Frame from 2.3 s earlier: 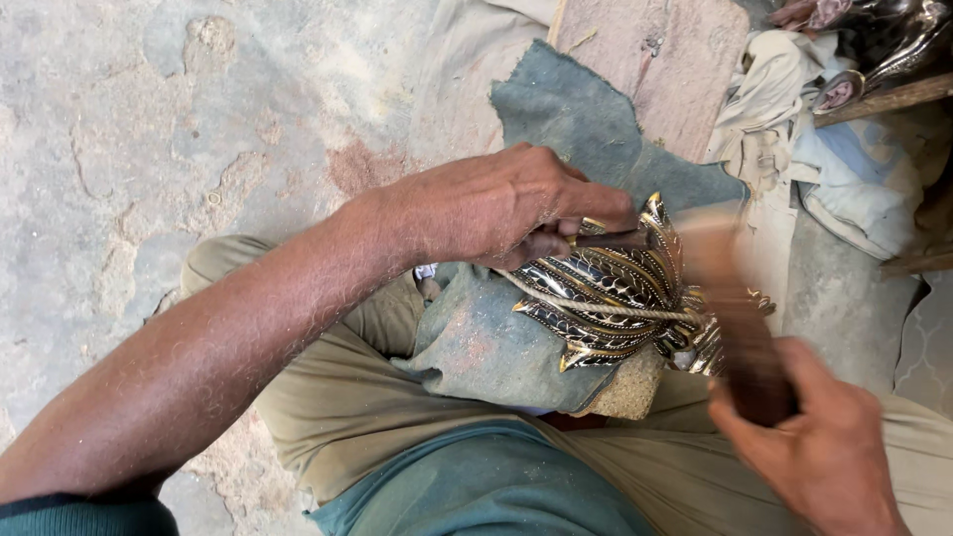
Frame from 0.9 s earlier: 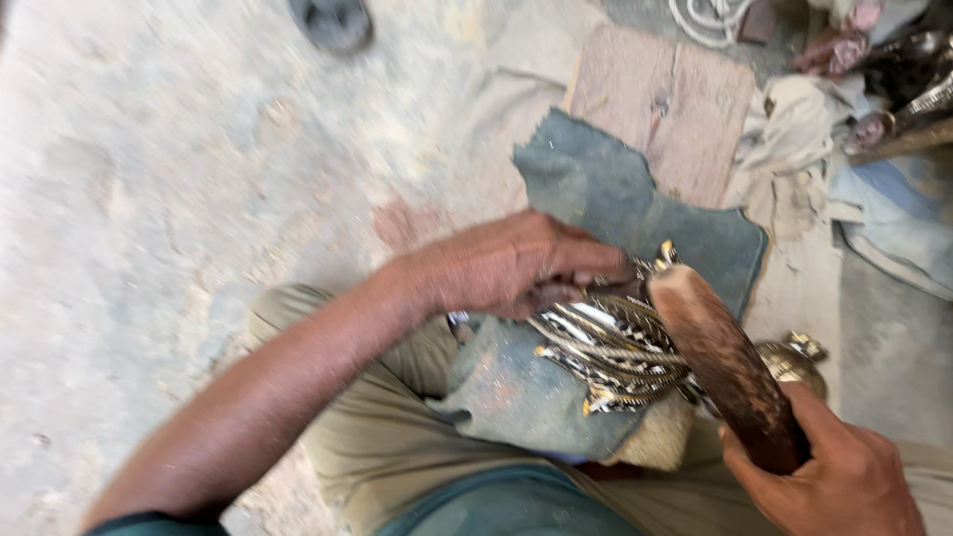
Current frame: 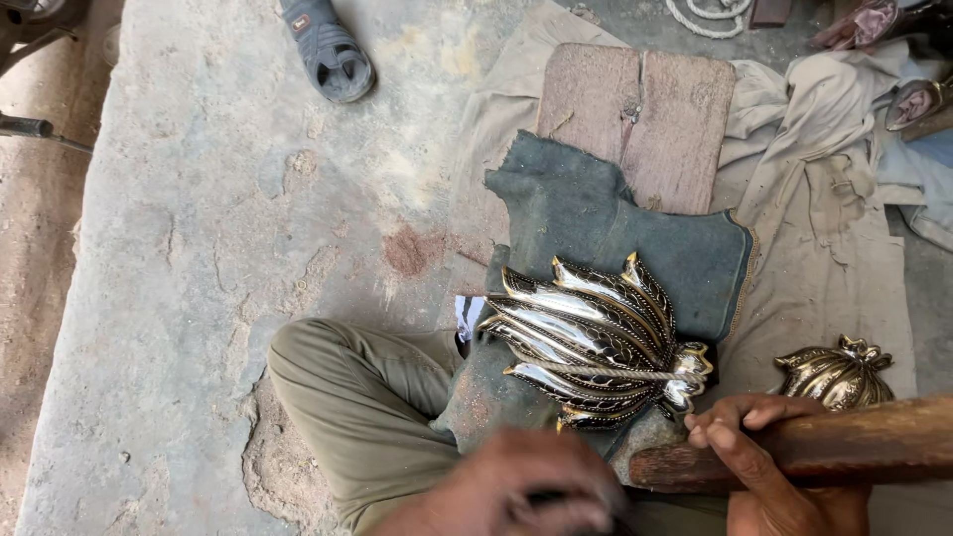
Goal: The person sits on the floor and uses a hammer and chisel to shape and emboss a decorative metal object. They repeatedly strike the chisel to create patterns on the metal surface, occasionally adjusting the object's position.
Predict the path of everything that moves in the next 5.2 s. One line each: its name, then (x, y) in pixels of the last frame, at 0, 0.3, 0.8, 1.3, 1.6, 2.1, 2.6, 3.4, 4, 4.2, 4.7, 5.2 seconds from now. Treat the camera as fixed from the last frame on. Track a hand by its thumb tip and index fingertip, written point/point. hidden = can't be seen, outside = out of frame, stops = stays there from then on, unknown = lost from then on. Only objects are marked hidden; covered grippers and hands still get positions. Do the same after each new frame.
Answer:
small metal chisel: (516, 316) (491, 311) (631, 305) (669, 341) (669, 326) (667, 327) (666, 324) (665, 319) (661, 322) (659, 319) (660, 318) (651, 315)
wooden mallet stick: (812, 450) (821, 457) (870, 402) (913, 393) outside (855, 391) outside outside outside (949, 354) (886, 359) (922, 334)
left hand: (588, 505)/(586, 487) (518, 349)/(500, 337) (620, 333)/(638, 301) (637, 357)/(692, 321) (628, 348)/(684, 314) (631, 351)/(680, 312) (634, 347)/(679, 311) (634, 342)/(679, 302) (627, 344)/(673, 306) (629, 342)/(674, 303) (622, 344)/(674, 302) (622, 340)/(666, 302)
right hand: (726, 441)/(756, 428) (782, 431)/(790, 419) (791, 510)/(816, 422) (869, 473)/(893, 428) (855, 444)/(897, 401) (883, 465)/(912, 421) (847, 419)/(875, 373) (879, 438)/(908, 402) (874, 431)/(896, 400) (859, 416)/(881, 394) (850, 416)/(874, 374) (860, 410)/(874, 363)

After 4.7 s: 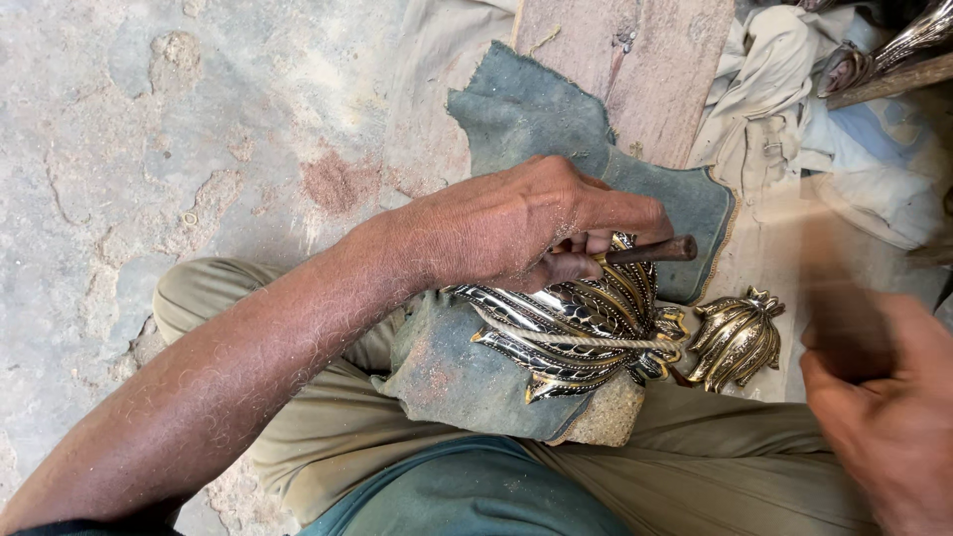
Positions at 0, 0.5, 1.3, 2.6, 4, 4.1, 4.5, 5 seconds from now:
small metal chisel: (648, 253) (635, 249) stops
wooden mallet stick: (837, 290) (876, 265) (798, 266) (894, 260) (883, 266) (848, 266) (814, 269) (908, 297)
left hand: (596, 282)/(670, 234) (596, 277)/(659, 234) stops
right hand: (793, 344)/(823, 304) (801, 337)/(824, 294) (801, 330)/(816, 291) (805, 326)/(832, 294) (794, 322)/(832, 299) (799, 323)/(832, 291) (810, 326)/(829, 295) (791, 318)/(828, 290)

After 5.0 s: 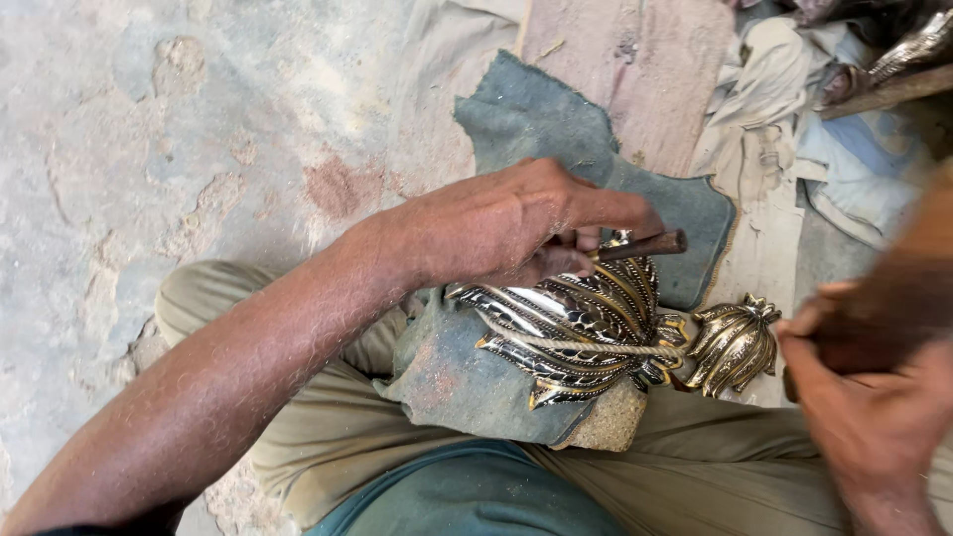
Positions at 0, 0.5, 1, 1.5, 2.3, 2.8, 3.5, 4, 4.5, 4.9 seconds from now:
small metal chisel: (639, 247) (627, 246) (628, 241) (638, 234) (636, 219) (591, 207) (599, 232) (604, 233) stops
wooden mallet stick: (898, 302) (892, 280) (886, 344) (888, 279) (806, 276) (890, 362) (820, 269) (742, 301) (803, 279) (820, 273)
left hand: (589, 270)/(660, 230) (579, 270)/(647, 225) (578, 270)/(640, 225) (590, 263)/(649, 220) (594, 246)/(658, 203) (555, 250)/(605, 192) (562, 264)/(618, 218) (560, 266)/(620, 227) (560, 260)/(625, 220) (559, 262)/(624, 218)
right hand: (786, 321)/(821, 294) (786, 330)/(814, 305) (799, 319)/(833, 300) (765, 318)/(800, 308) (748, 342)/(778, 315) (819, 371)/(850, 339) (740, 375)/(777, 323) (727, 383)/(758, 329) (736, 383)/(765, 333) (740, 385)/(764, 341)

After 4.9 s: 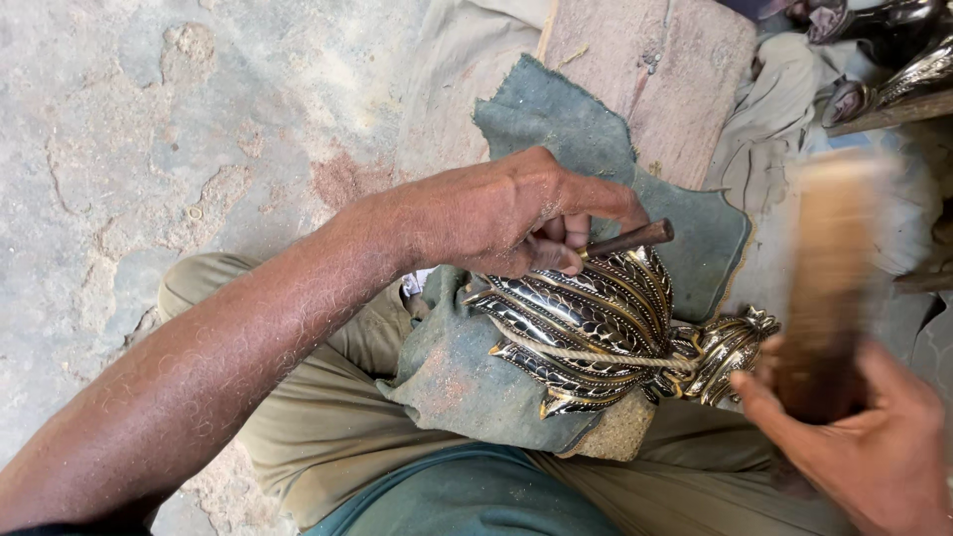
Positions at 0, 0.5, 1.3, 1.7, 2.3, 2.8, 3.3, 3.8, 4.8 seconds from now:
small metal chisel: (627, 241) (625, 235) (618, 234) (610, 236) (602, 208) (607, 228) (605, 224) (609, 223) (595, 212)
wooden mallet stick: (828, 290) (873, 294) (873, 325) (737, 309) (865, 340) (737, 283) (760, 260) (819, 243) (713, 254)
left hand: (575, 270)/(644, 230) (577, 265)/(647, 227) (574, 263)/(639, 226) (563, 257)/(633, 220) (572, 253)/(609, 204) (568, 262)/(628, 223) (563, 261)/(627, 217) (559, 259)/(624, 210) (553, 246)/(606, 193)
right hand: (746, 398)/(770, 355) (755, 366)/(784, 337) (762, 362)/(781, 346) (771, 339)/(770, 334) (787, 373)/(795, 339) (756, 356)/(782, 316) (751, 350)/(772, 298) (742, 339)/(766, 285) (739, 344)/(744, 291)

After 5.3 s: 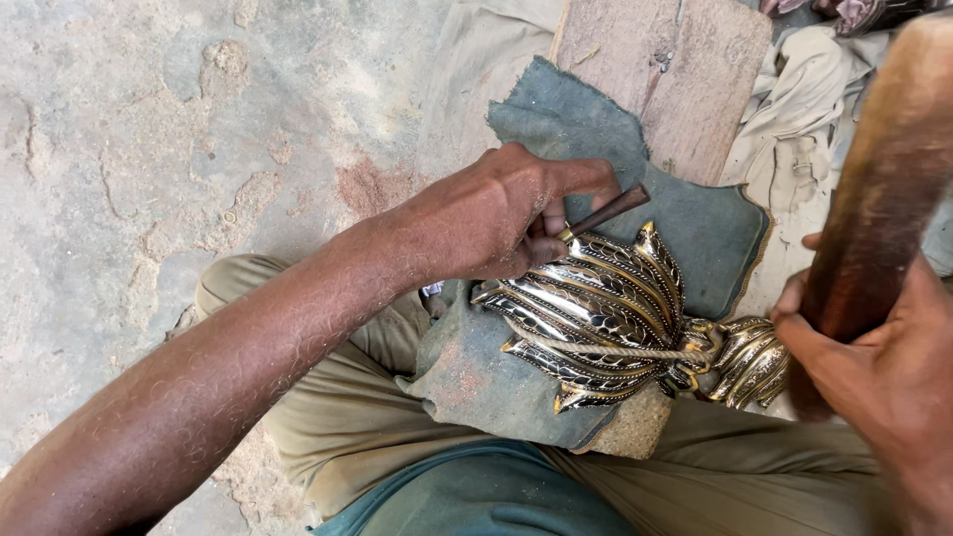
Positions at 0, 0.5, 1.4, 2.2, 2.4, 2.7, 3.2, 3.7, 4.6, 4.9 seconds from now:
small metal chisel: (605, 214) (603, 215) (584, 193) (588, 205) (578, 194) (584, 195) (547, 153) (544, 176) (625, 223) (623, 234)
wooden mallet stick: (879, 208) (886, 220) (865, 212) (816, 210) (894, 278) (821, 199) (799, 339) (723, 323) (893, 298) (842, 318)
left hand: (554, 251)/(604, 200) (549, 248)/(607, 202) (553, 238)/(580, 189) (549, 248)/(591, 190) (549, 244)/(589, 177) (537, 240)/(590, 183) (537, 217)/(545, 143) (541, 221)/(542, 183) (579, 254)/(646, 204) (580, 269)/(649, 216)
right hand: (773, 308)/(791, 249) (777, 314)/(814, 269) (781, 328)/(816, 285) (776, 316)/(810, 273) (791, 295)/(853, 255) (762, 301)/(791, 254) (762, 298)/(792, 249) (714, 239)/(734, 213) (773, 387)/(808, 336) (768, 422)/(786, 372)

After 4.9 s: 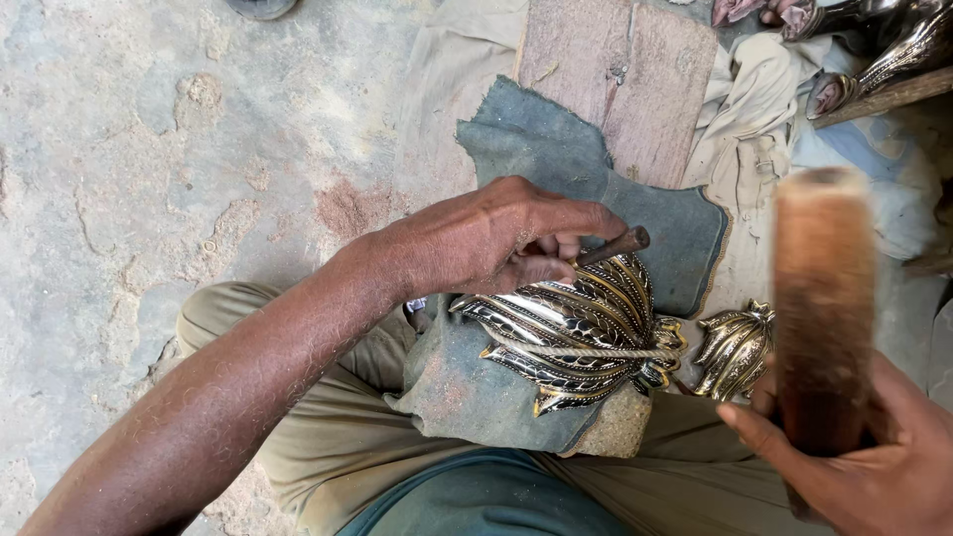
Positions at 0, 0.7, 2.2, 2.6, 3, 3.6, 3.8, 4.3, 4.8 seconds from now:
small metal chisel: (610, 250) (605, 261) (605, 255) (607, 247) (601, 243) (603, 242) (599, 241) (600, 245) (606, 222)
wooden mallet stick: (822, 320) (739, 333) (741, 316) (856, 307) (773, 299) (827, 278) (793, 274) (760, 307) (858, 389)
left hand: (570, 285)/(635, 233) (572, 282)/(626, 247) (572, 279)/(636, 242) (564, 274)/(622, 241) (566, 266)/(625, 226) (564, 269)/(625, 218) (558, 267)/(622, 221) (558, 267)/(626, 235) (566, 260)/(607, 210)
right hand: (756, 423)/(771, 373) (737, 414)/(762, 366) (742, 402)/(772, 373) (801, 349)/(788, 354) (735, 386)/(759, 355) (750, 364)/(782, 339) (758, 358)/(780, 352) (739, 366)/(774, 359) (778, 382)/(796, 366)

